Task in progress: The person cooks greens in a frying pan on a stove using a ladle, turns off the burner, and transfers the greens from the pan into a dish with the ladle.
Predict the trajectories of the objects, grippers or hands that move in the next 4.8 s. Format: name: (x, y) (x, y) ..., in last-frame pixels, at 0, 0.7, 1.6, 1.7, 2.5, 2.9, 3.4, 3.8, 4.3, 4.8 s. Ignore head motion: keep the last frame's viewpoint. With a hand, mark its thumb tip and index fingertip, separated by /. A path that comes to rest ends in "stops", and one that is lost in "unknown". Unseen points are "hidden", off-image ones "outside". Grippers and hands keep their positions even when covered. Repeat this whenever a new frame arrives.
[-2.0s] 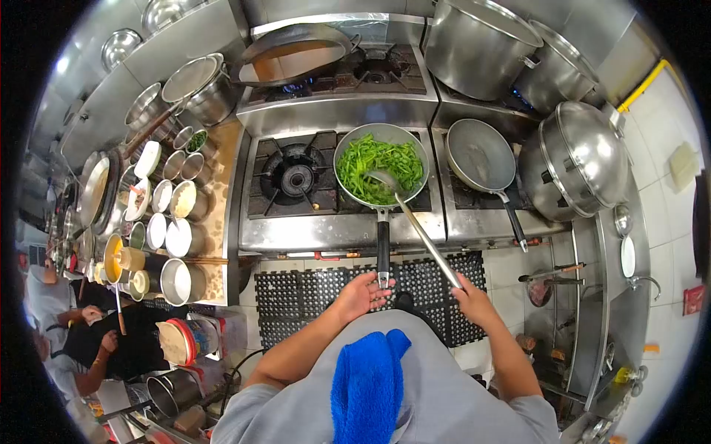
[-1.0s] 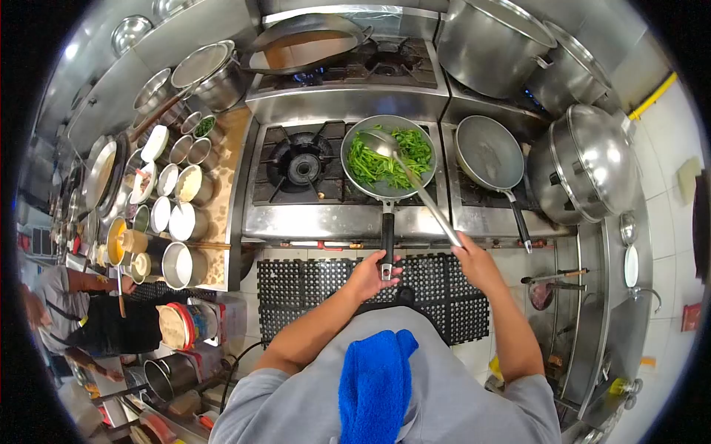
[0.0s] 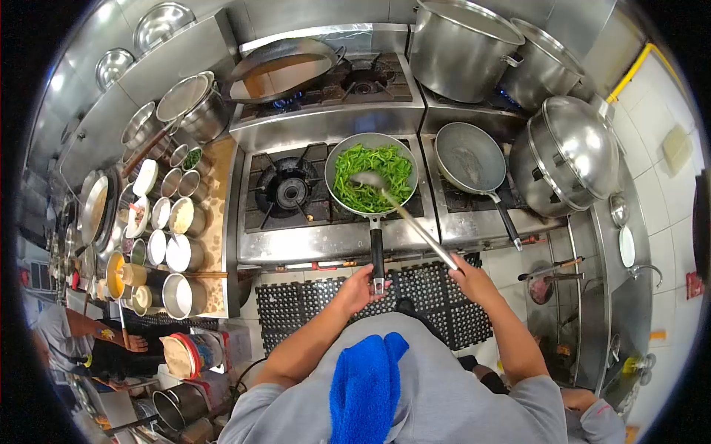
long steel ladle: (409, 219) (425, 211) (416, 202) (414, 207) (425, 214) (429, 216) (443, 218) (434, 233) (424, 236) (429, 226)
chopped greens: (372, 176) (367, 178) (362, 159) (365, 159) (359, 171) (358, 173) (359, 188) (355, 187) stops
left hand: (371, 267)/(383, 269) (376, 265)/(385, 267) (379, 264)/(374, 273) (380, 283)/(375, 292) (373, 261)/(367, 272) (366, 264)/(363, 274) (376, 265)/(372, 270) (374, 269)/(374, 273) (377, 275)/(375, 280) (378, 276)/(376, 282)
right hand: (449, 270)/(453, 252) (451, 271)/(458, 255) (479, 243)/(477, 224) (479, 258)/(479, 237) (484, 269)/(485, 246) (500, 264)/(495, 240) (495, 282)/(494, 262) (489, 294)/(485, 277) (492, 278)/(482, 267) (488, 268)/(481, 254)

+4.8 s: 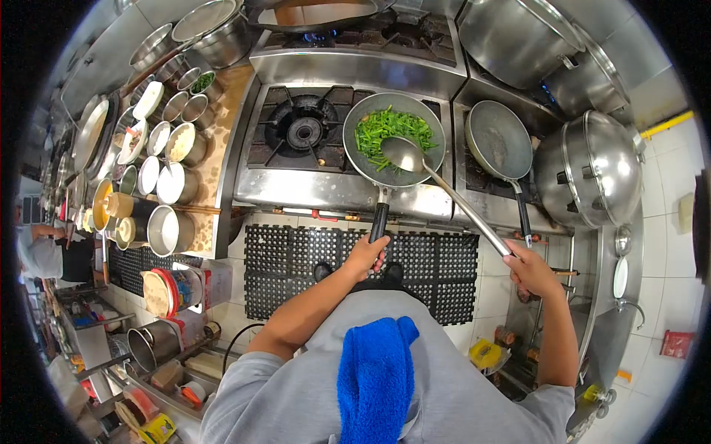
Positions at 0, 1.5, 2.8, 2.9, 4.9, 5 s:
long steel ladle: (457, 200) (434, 185) (438, 198) (449, 205) hidden (442, 192)
chopped greens: (390, 133) (396, 149) (391, 140) (389, 140) hidden (386, 141)
right hand: (507, 260)/(502, 244) (466, 253)/(472, 233) (476, 265)/(481, 246) (484, 269)/(488, 248) unknown

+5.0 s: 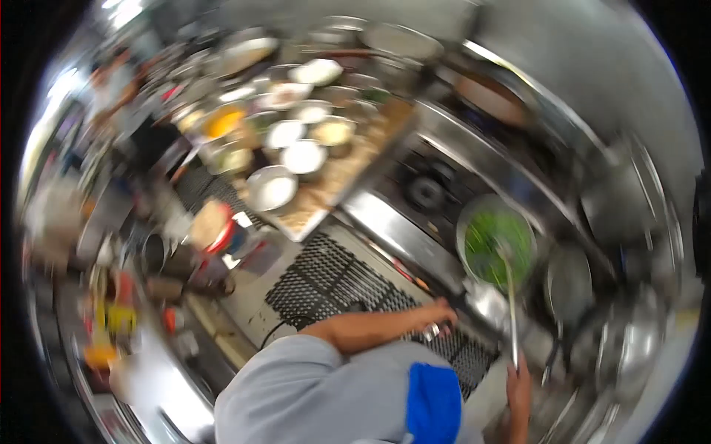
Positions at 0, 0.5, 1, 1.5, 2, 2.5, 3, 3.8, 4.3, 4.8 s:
gray frying pan with black handle: (495, 242) (504, 243) (506, 244) (507, 245) (507, 247) (506, 246) (510, 247) (530, 242) (522, 243) (515, 256)
long steel ladle: (512, 305) (514, 306) (525, 300) (517, 297) (531, 312) (521, 289) (530, 293) (547, 306) (536, 296) (538, 303)
chopped greens: (495, 244) (506, 242) (502, 246) (514, 248) (507, 249) (504, 249) (516, 253) (534, 243) (534, 228) (532, 230)
left hand: (455, 318)/(453, 318) (460, 308)/(458, 310) (463, 305)/(467, 306) (469, 309)/(463, 310) (468, 308)/(462, 310) (469, 309)/(465, 311) (475, 309)/(468, 311) (484, 308)/(476, 312) (470, 317)/(459, 322) (462, 331)/(453, 335)
right hand: (517, 371)/(525, 357) (514, 369)/(524, 354) (515, 358)/(526, 345) (535, 360)/(538, 347) (529, 373)/(537, 362) (516, 355)/(524, 343) (544, 357)/(549, 343) (551, 376)/(561, 360) (540, 373)/(552, 355) (544, 372)/(552, 358)

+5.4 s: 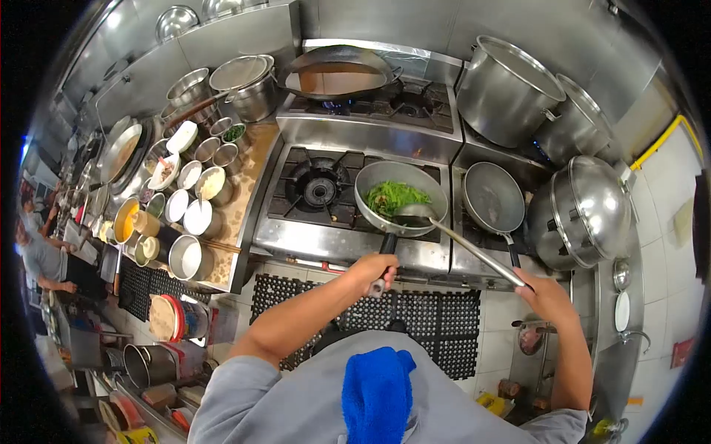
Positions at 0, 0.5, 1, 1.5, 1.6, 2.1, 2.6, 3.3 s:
long steel ladle: (467, 245) (465, 248) (439, 236) (424, 235) (435, 243) (434, 247) (444, 239) (444, 247)
chopped greens: (392, 198) (385, 204) (391, 214) (396, 206) (395, 205) (395, 201) (391, 210) (390, 210)
left hand: (395, 268)/(388, 276) (389, 280)/(382, 286) stops
right hand: (515, 293)/(514, 271) (510, 302)/(511, 282) (477, 294)/(479, 274) (462, 292)/(465, 275) (473, 304)/(476, 287) (472, 307)/(474, 289) (471, 298)/(475, 281) (473, 304)/(477, 288)

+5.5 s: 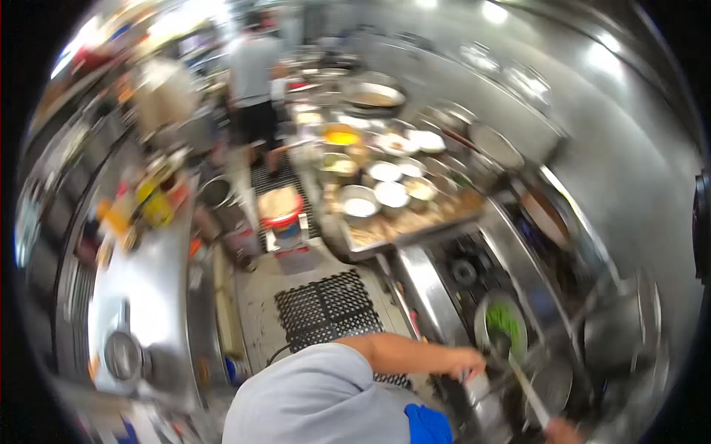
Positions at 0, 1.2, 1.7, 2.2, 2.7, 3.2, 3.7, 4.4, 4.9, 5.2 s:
gray frying pan with black handle: hidden (510, 345) (514, 333) (511, 332) stops
long steel ladle: hidden (519, 388) (518, 394) (514, 393) (509, 380) (512, 367) (498, 379) (501, 367) (497, 363) (495, 379)
chopped greens: hidden (530, 327) (516, 330) (512, 324) (503, 332) (503, 334) (506, 332) (497, 336) (499, 337) (505, 334)

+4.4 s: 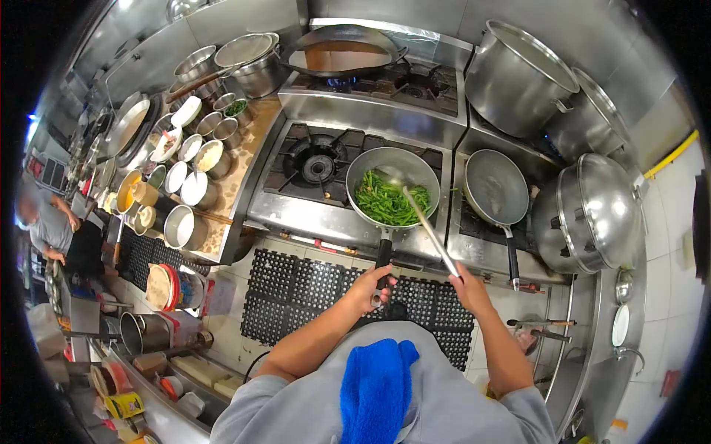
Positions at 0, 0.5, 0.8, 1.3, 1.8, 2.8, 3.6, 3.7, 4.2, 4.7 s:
gray frying pan with black handle: (392, 188) (392, 188) (392, 188) (394, 187) (394, 187) (405, 166) (395, 185) (394, 171) (393, 185) (391, 200)
long steel ladle: (423, 220) (414, 222) (427, 239) (453, 225) (431, 224) (449, 192) (466, 227) (453, 209) (443, 212) (452, 227)
chopped greens: (389, 200) (390, 199) (391, 194) (391, 195) (393, 194) (408, 165) (391, 186) (386, 162) (389, 150) (391, 167)
left hand: (389, 267)/(387, 269) (389, 266)/(386, 269) (388, 267)/(386, 268) (391, 267)/(389, 269) (387, 266)/(387, 267) (404, 241)/(397, 249) (393, 250)/(385, 258) (397, 257)/(391, 265) (397, 278)/(389, 286) (390, 282)/(381, 293)
right hand: (456, 276)/(460, 261) (450, 283)/(454, 268) (474, 290)/(474, 277) (478, 275)/(482, 258) (467, 281)/(472, 266) (515, 236)/(512, 224) (521, 271)/(518, 249) (502, 270)/(502, 250) (495, 277)/(498, 258) (504, 280)/(505, 262)

